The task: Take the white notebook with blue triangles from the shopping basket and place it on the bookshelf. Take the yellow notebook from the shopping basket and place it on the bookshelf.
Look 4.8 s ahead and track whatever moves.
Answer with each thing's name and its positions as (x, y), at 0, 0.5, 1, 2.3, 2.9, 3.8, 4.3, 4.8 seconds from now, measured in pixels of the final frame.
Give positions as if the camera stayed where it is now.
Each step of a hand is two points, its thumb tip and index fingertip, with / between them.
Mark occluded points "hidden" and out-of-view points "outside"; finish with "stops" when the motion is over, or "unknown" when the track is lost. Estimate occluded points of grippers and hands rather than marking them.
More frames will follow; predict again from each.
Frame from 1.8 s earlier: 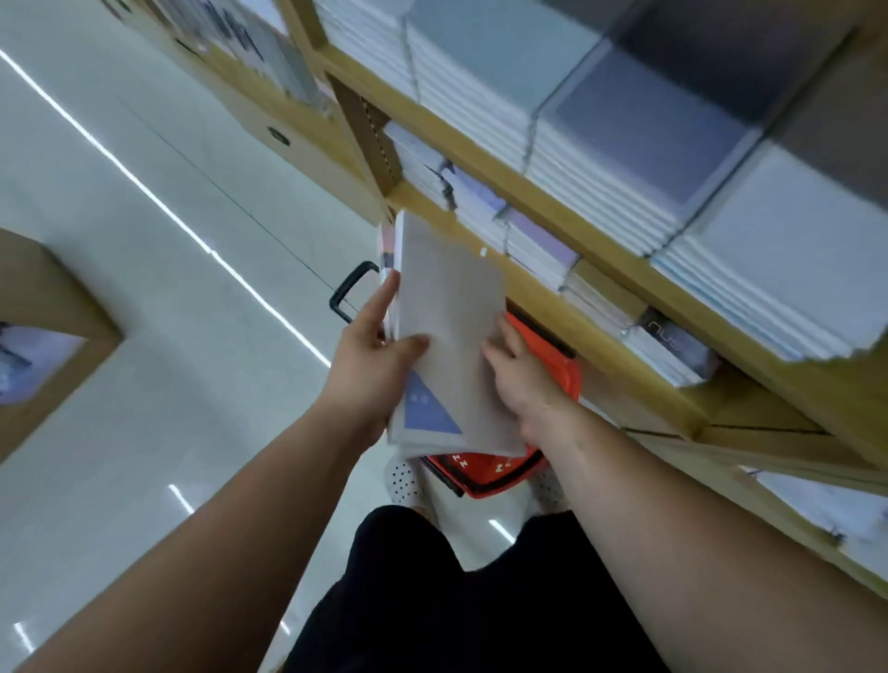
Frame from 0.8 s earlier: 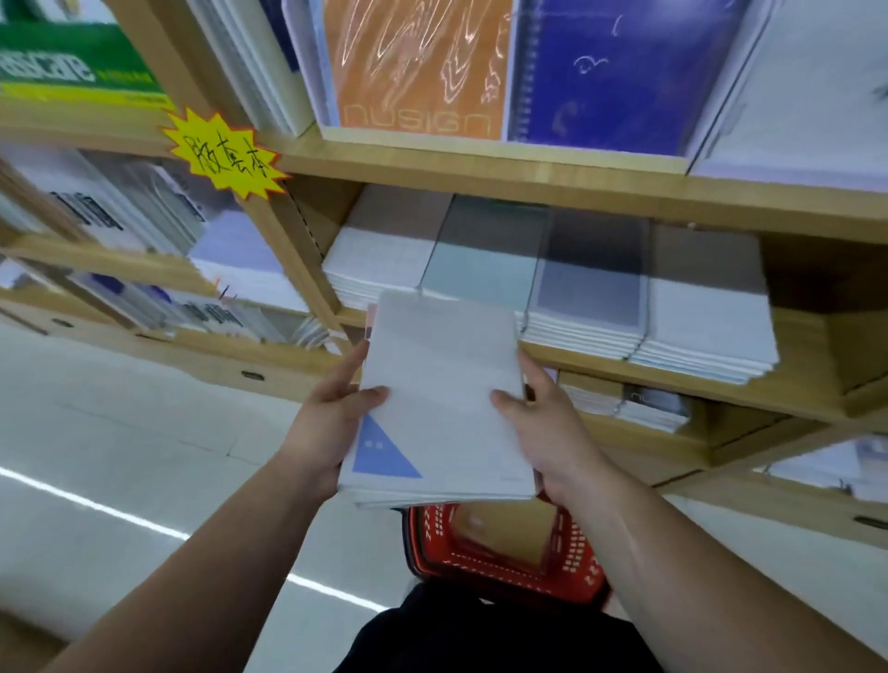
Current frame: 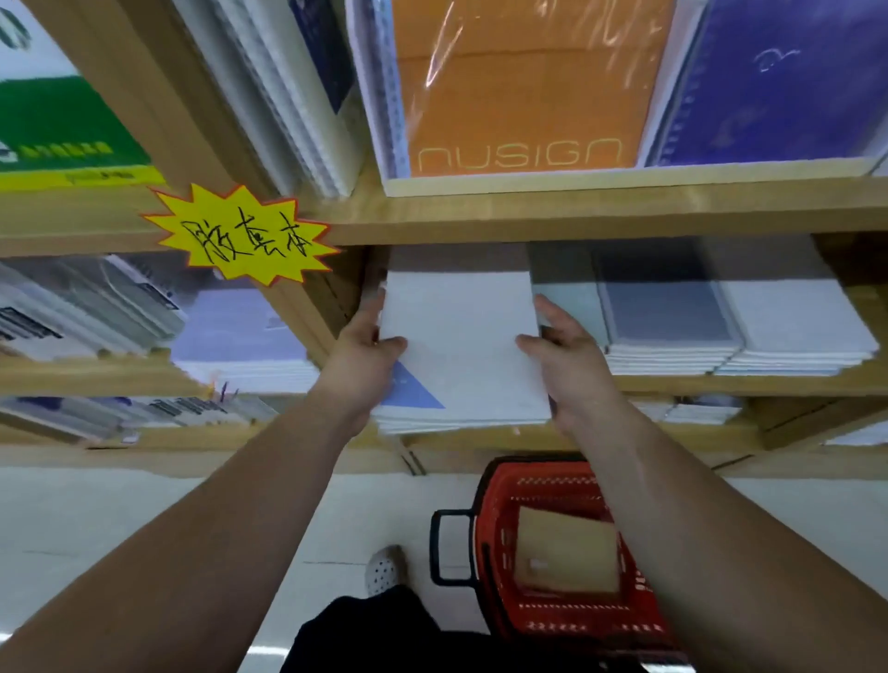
white notebook with blue triangle: (461, 330) (428, 302) (428, 281) (546, 277) (536, 280) stops
left hand: (398, 348)/(394, 292) (418, 397)/(401, 332) (393, 343)/(398, 289) (449, 332)/(479, 309) (483, 330)/(490, 291) (533, 502)/(513, 429) (620, 560)/(575, 495) (690, 643)/(618, 599)
right hand: (517, 345)/(525, 301) (477, 298)/(484, 275) (465, 313)/(469, 277) (596, 296)/(601, 273) (523, 334)/(535, 283) (617, 506)/(617, 441) (719, 549)/(683, 485) (753, 581)/(687, 528)

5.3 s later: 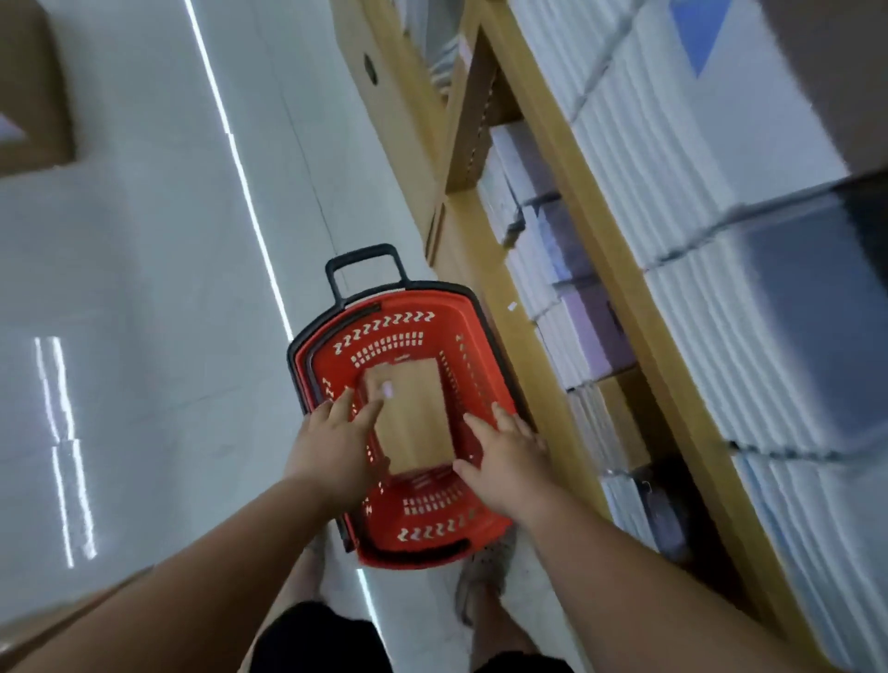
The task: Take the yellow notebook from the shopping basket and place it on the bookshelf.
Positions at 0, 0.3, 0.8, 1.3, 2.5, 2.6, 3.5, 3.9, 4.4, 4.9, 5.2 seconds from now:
yellow notebook: (412, 415) (412, 415) (405, 412) (409, 414) (422, 398) (422, 399) (785, 561) (877, 389) outside outside outside
left hand: (391, 451)/(379, 381) (410, 450)/(385, 406) (398, 419)/(368, 391) (398, 419)/(365, 396) (398, 395)/(365, 371) (393, 396)/(362, 364) (652, 468)/(709, 331) (830, 258)/(887, 200) (667, 332)/(831, 248) (754, 284)/outside (801, 317)/outside
right hand: (453, 457)/(466, 406) (435, 438)/(440, 402) (421, 423)/(429, 390) (422, 418)/(443, 383) (445, 393)/(460, 351) (449, 394)/(465, 350) outside outside outside outside outside

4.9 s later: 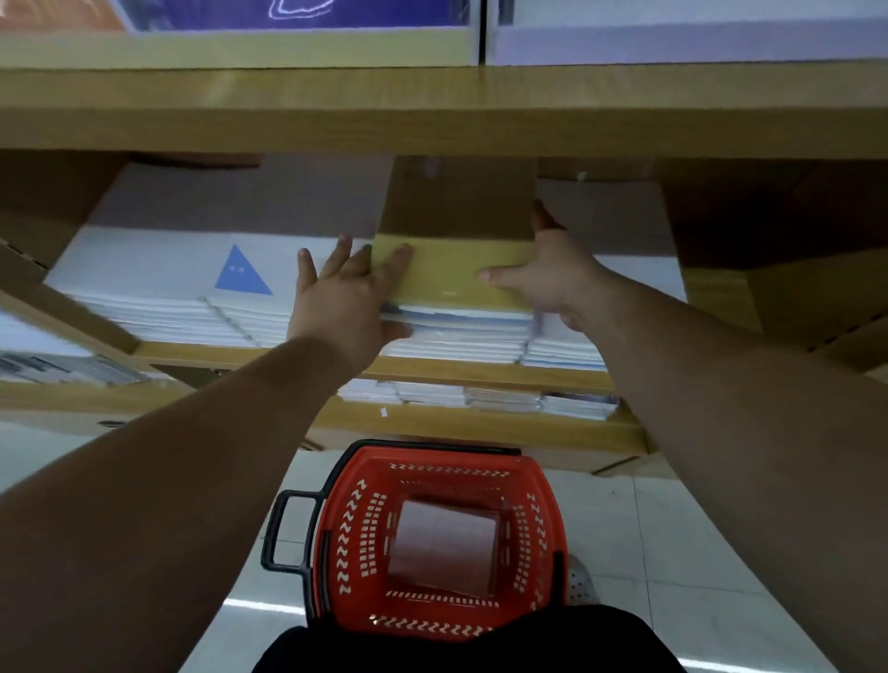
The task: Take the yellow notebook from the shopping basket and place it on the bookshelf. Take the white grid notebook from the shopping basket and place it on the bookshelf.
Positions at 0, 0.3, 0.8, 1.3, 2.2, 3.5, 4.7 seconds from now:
yellow notebook: (458, 236) (461, 235) (538, 232) (635, 249) (399, 239) (109, 223) (168, 254)
left hand: (412, 318)/(403, 234) (437, 317)/(404, 229) (477, 292)/(462, 222) (572, 318)/(555, 265) (342, 288)/(339, 219) (157, 281)/(172, 236) (375, 626)/(320, 590)
right hand: (469, 271)/(520, 217) (482, 264)/(534, 227) (586, 251)/(590, 212) (679, 287)/(676, 255) (460, 258)/(477, 234) (196, 286)/(204, 229) (431, 537)/(383, 507)

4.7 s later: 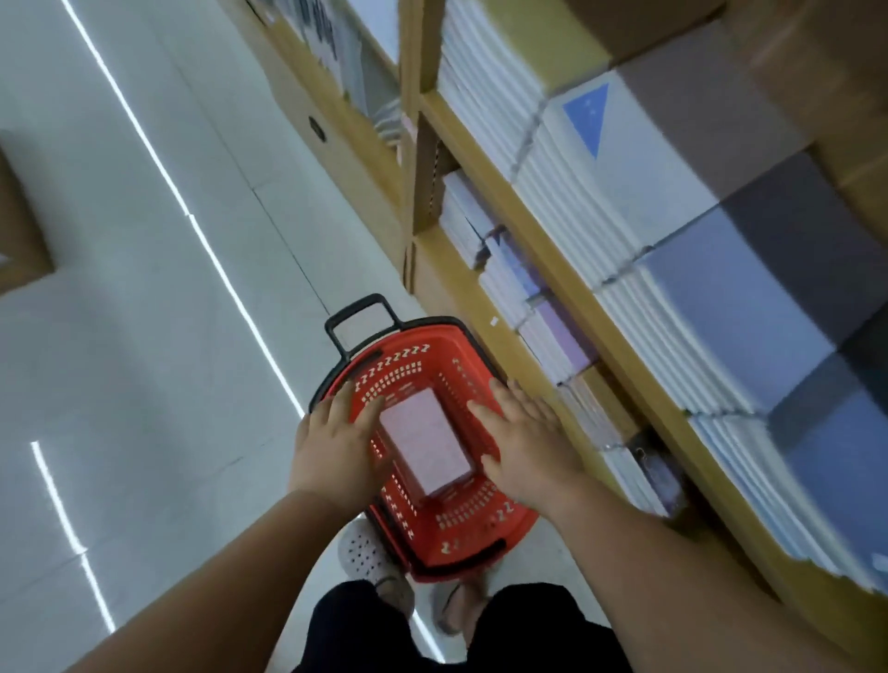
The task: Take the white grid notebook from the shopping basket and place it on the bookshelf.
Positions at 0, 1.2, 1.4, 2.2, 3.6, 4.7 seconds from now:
white grid notebook: (426, 441) (424, 437) (422, 439) (425, 437) (439, 486) (450, 177)
left hand: (396, 450)/(383, 389) (419, 445)/(395, 429) (420, 445)/(390, 427) (420, 441)/(385, 425) (415, 486)/(360, 380) (402, 91)/outside
right hand: (482, 444)/(470, 389) (441, 440)/(442, 408) (437, 443)/(444, 408) (436, 432)/(445, 401) (473, 460)/(493, 396) (521, 255)/(629, 202)

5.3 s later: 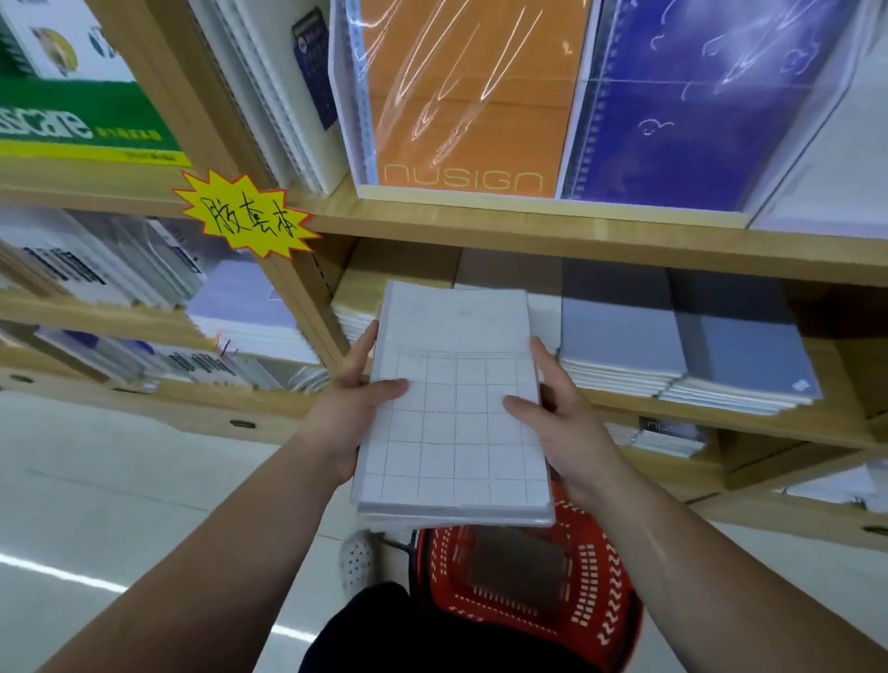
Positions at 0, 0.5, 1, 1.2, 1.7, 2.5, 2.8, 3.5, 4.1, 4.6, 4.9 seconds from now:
white grid notebook: (455, 395) (405, 320) (408, 304) (405, 292) (400, 262) (543, 294) (517, 288) (540, 291) stops
brown kraft notebook: hidden hidden hidden hidden hidden (409, 277) (404, 275) (399, 273) (415, 271) (442, 290) (435, 287)
left hand: (411, 387)/(393, 321) (374, 286)/(372, 257) (370, 346)/(343, 299) (356, 350)/(337, 310) (363, 313)/(350, 262) (465, 339)/(465, 278) (438, 325)/(445, 285) (407, 321)/(420, 284) (424, 307)/(433, 277) (447, 357)/(462, 314) (422, 369)/(393, 307)
right hand: (507, 404)/(527, 342) (423, 328)/(465, 294) (446, 329)/(469, 299) (448, 310)/(471, 286) (440, 271)/(465, 265) (579, 311)/(580, 290) (553, 303)/(570, 282) (438, 317)/(455, 289) (458, 294)/(460, 274) (481, 333)/(484, 315) (455, 322)/(486, 321)

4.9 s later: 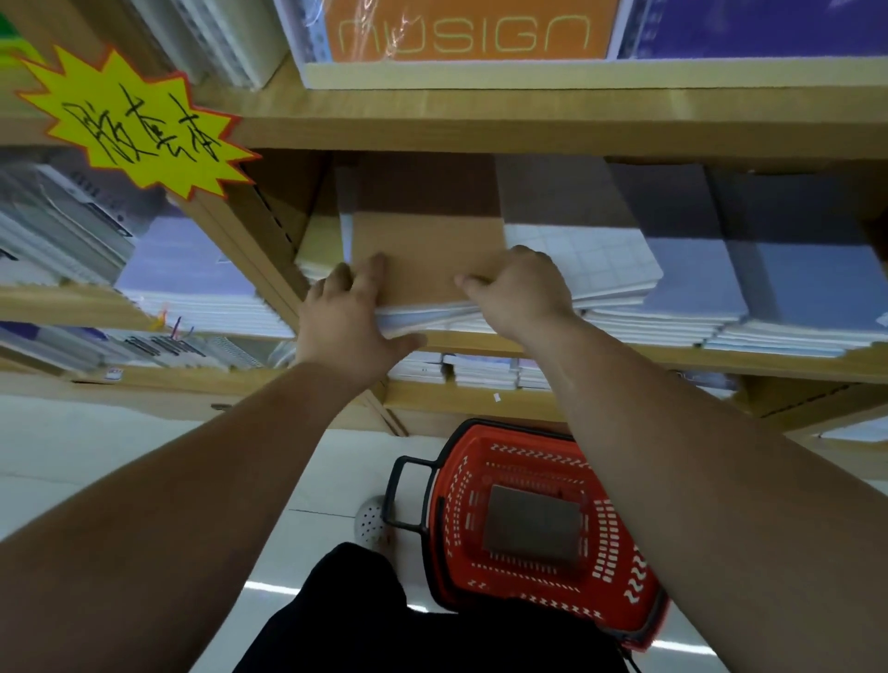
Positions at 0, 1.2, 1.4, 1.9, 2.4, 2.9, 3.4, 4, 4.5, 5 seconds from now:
white grid notebook: (573, 229) hidden hidden (557, 224) (529, 225) (531, 234) (652, 231) (800, 244) (809, 244) (811, 242)
brown kraft notebook: (427, 229) (573, 233) (553, 231) (767, 252) (676, 233) (714, 227) stops
left hand: (420, 337)/(375, 260) (389, 286)/(419, 235) (432, 310)/(428, 232) (568, 302)/(595, 248) (545, 300)/(542, 235) (543, 286)/(550, 233) (657, 300)/(671, 253) (740, 308)/(742, 279) (769, 305)/(757, 251) (737, 312)/(745, 251)
right hand: (458, 273)/(496, 269) (641, 266)/(658, 226) (616, 264)/(634, 225) (848, 300)/(880, 264) (702, 281)/(768, 252) (609, 262)/(620, 259) (743, 256)/(727, 239) outside/(885, 279) (810, 303)/(859, 248) (786, 332)/(844, 243)

